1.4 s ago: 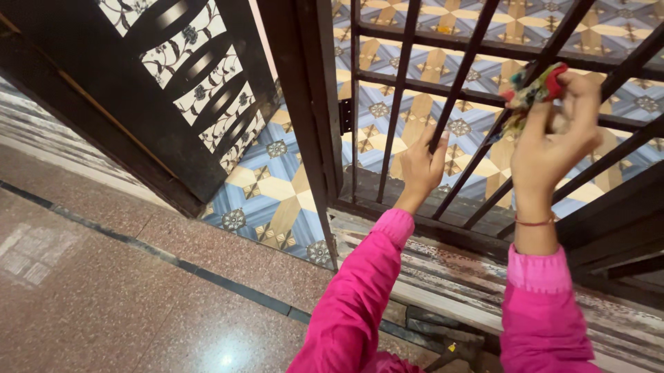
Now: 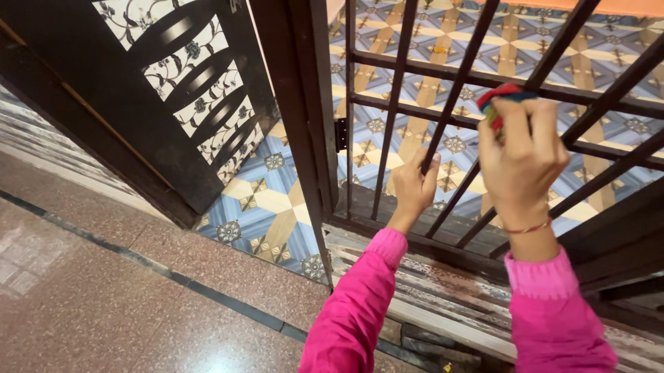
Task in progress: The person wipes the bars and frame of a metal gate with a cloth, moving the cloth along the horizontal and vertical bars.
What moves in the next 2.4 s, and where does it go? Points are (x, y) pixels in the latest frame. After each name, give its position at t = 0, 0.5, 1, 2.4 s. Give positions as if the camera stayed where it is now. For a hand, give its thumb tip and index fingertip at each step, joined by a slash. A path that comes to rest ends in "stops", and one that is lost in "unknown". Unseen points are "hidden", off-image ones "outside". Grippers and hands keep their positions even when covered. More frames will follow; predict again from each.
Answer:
multicolored cloth: (502, 107) (480, 128) (434, 137) (487, 113)
left hand: (436, 155)/(435, 154) (438, 157)/(435, 157) (447, 167)/(445, 155) (458, 176)/(457, 170)
right hand: (495, 121)/(498, 110) (475, 142)/(480, 123) (435, 139)/(435, 125) (489, 135)/(496, 119)

